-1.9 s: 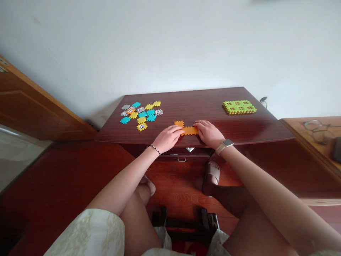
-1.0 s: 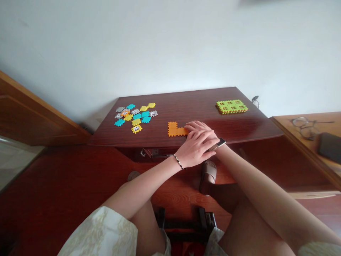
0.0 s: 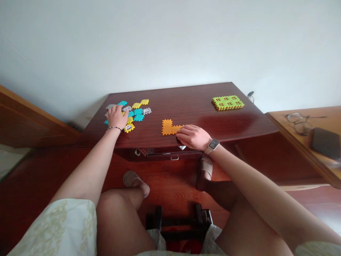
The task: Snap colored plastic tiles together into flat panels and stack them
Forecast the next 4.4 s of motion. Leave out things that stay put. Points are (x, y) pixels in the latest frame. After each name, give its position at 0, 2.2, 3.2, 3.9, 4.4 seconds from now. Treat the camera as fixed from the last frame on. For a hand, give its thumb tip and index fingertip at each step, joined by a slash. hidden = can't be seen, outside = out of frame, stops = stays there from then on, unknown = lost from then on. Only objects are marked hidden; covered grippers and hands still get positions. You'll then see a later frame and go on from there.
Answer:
orange tile with white window: hidden hidden (152, 121) (165, 129) (165, 126)
right hand: (178, 138)/(177, 139) (178, 137)/(178, 138) (181, 130)/(178, 131) (180, 132)/(175, 126) (172, 126)/(170, 121)

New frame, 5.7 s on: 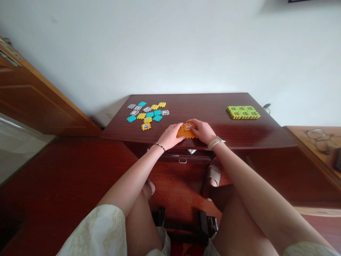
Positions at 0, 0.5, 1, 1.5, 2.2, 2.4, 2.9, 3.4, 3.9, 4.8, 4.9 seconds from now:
left hand: (184, 137)/(185, 125) (184, 137)/(188, 123) (184, 137)/(187, 123) (185, 137)/(188, 123) (187, 140)/(187, 123) (187, 140)/(187, 124) (187, 140)/(187, 124) (187, 142)/(187, 126) (187, 141)/(186, 127) (187, 141)/(187, 133) (187, 140)/(187, 133)
right hand: (192, 128)/(187, 123) (192, 128)/(185, 122) (192, 132)/(186, 115) (191, 140)/(190, 120) (190, 139)/(190, 121) (190, 139)/(189, 122) (191, 140)/(188, 123) (190, 141)/(188, 126) stops

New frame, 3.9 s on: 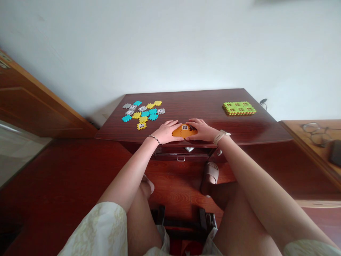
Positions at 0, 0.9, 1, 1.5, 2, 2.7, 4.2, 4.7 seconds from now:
orange tile panel: (185, 132) (185, 133) (185, 133) (186, 133) (186, 134) (187, 132) (189, 120) (215, 109)
orange tile with white window: (185, 127) (185, 128) (185, 128) (184, 128) (186, 128) (186, 125) (188, 112) (214, 103)
left hand: (183, 139)/(182, 125) (183, 139)/(183, 131) (183, 138)/(183, 131) (184, 138)/(185, 137) (182, 138)/(183, 129) (177, 131)/(175, 121) (178, 120)/(175, 117) (185, 134)/(187, 130)
right hand: (186, 139)/(184, 124) (186, 139)/(185, 125) (186, 139)/(185, 125) (186, 139)/(185, 131) (193, 139)/(189, 124) (194, 138)/(190, 119) (190, 126)/(193, 126) (217, 114)/(221, 114)

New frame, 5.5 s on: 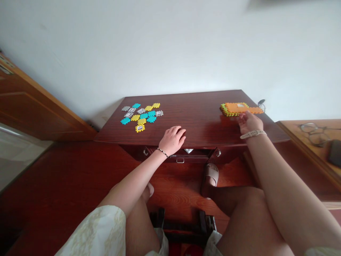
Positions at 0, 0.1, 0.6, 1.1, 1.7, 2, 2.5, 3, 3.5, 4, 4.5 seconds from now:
right hand: (246, 112)/(247, 113) (245, 112)/(247, 112) (247, 115)/(248, 113) (245, 115)/(245, 113) (241, 114)/(242, 112) (240, 113)/(243, 112) (241, 114)/(243, 112) (242, 114)/(242, 112) (216, 118)/(217, 115) (192, 132)/(192, 126) (192, 132)/(191, 126)

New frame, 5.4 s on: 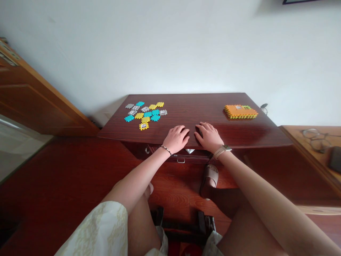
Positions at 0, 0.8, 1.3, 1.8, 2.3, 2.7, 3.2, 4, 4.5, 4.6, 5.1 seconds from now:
teal plastic tile: (155, 118) (156, 119) (174, 125) (183, 134) (184, 133) (186, 129) (187, 128) (176, 132) (174, 132) stops
left hand: (188, 137)/(189, 132) (166, 125)/(162, 121) (179, 135)/(180, 130) (183, 138)/(183, 129) (182, 137)/(186, 128) (185, 135)/(186, 124) (187, 135)/(187, 122) (178, 136)/(177, 128) stops
right hand: (195, 132)/(195, 126) (195, 133)/(195, 126) (195, 133)/(195, 126) (195, 133)/(195, 126) (195, 133)/(195, 127) (192, 135)/(190, 125) (191, 131)/(188, 125) (190, 131)/(184, 125) (178, 121)/(172, 117) (173, 119)/(168, 114) (157, 115)/(154, 105)

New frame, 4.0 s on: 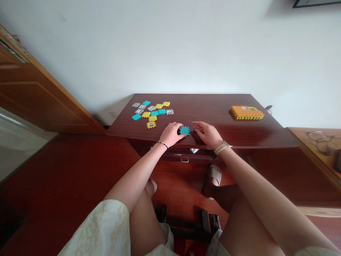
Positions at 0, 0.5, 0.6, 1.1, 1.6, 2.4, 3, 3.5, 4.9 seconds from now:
teal plastic tile: (162, 112) (162, 112) (162, 112) (162, 112) (162, 112) (188, 121) (194, 124) (198, 122) (194, 130)
right hand: (197, 130)/(192, 124) (185, 121)/(180, 116) (181, 118)/(175, 113) (164, 115)/(161, 105) (162, 115)/(159, 104) (188, 119)/(188, 115) (197, 124)/(197, 120) (202, 122)/(200, 119) (194, 128)/(196, 126)

